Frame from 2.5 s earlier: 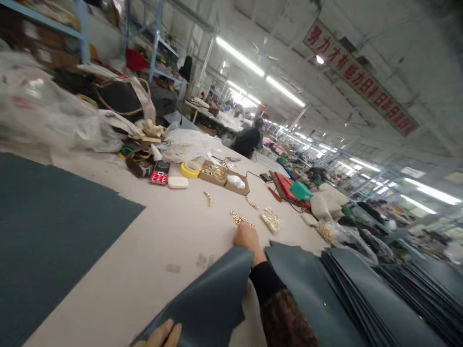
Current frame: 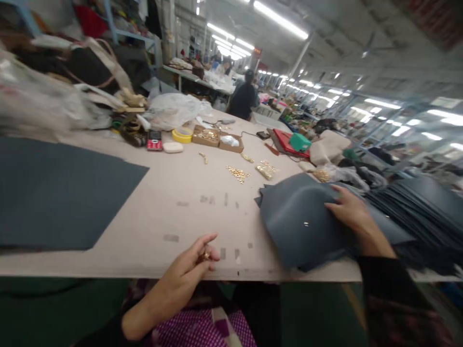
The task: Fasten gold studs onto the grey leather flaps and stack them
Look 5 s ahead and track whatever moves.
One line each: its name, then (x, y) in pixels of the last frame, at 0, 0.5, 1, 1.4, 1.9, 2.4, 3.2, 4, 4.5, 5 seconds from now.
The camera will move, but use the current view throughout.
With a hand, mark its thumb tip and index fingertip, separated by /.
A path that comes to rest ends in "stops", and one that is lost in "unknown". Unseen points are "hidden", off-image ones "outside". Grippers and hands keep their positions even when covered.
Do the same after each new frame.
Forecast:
grey leather flap: (61, 193) (61, 193) (61, 193) (61, 193) (61, 193) (61, 193) (61, 193) (51, 251) (96, 255) (143, 254)
handful of gold studs: (205, 255) (192, 250) (173, 253) (168, 254) (167, 252) (162, 248) hidden hidden hidden hidden
gold stud: (306, 224) (316, 240) (316, 240) hidden hidden hidden hidden hidden hidden hidden
left hand: (206, 261)/(214, 239) (194, 256)/(191, 222) (173, 255)/(178, 220) (169, 252)/(177, 222) (168, 248)/(176, 225) (165, 244)/(170, 223) (163, 248)/(170, 227) (149, 246)/(154, 249) (77, 330)/(107, 316) (134, 276)/(144, 262)
right hand: (323, 206)/(327, 189) (204, 250)/(194, 248) (182, 252)/(169, 255) (177, 248)/(161, 250) (174, 245)/(164, 250) (169, 243)/(156, 244) (168, 248)/(158, 249) (170, 235)/(171, 232) unknown

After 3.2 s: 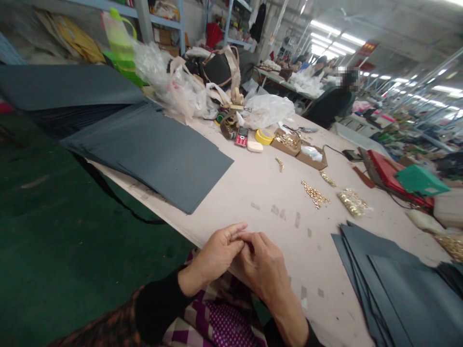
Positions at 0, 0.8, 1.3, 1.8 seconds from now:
grey leather flap: (163, 157) (194, 208) (226, 228) (253, 249)
left hand: (247, 244)/(250, 224) (234, 234)/(234, 237) (187, 276)/(194, 272) (228, 260)/(230, 247)
right hand: (248, 246)/(240, 241) (258, 236)/(255, 232) unknown

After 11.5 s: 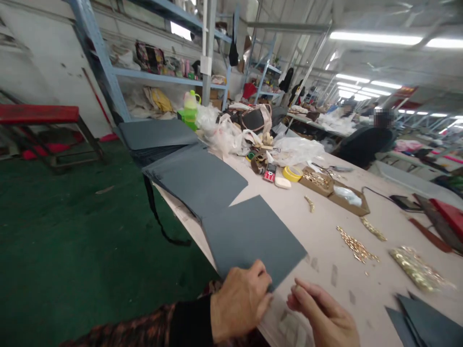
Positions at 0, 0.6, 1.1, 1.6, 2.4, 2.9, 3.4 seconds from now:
grey leather flap: (252, 241) (287, 293) (286, 289) (290, 293) (301, 294) (308, 295) (308, 292)
left hand: (272, 302)/(271, 292) (254, 287)/(247, 275) (280, 268)/(272, 279) (282, 267)/(282, 263) unknown
right hand: (292, 288)/(291, 282) (284, 281)/(282, 281) (278, 275)/(278, 276) (279, 266)/(286, 269) (376, 274)/(365, 272) (377, 263)/(369, 263) (283, 276)/(279, 279)

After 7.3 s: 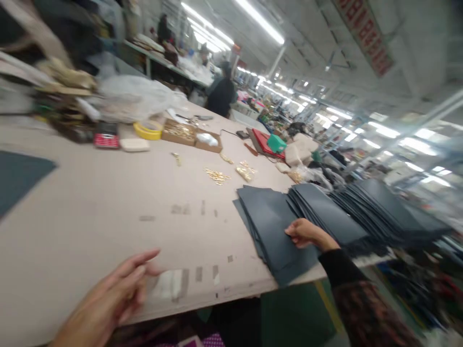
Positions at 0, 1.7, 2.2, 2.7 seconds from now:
left hand: (152, 267)/(155, 254) outside outside outside

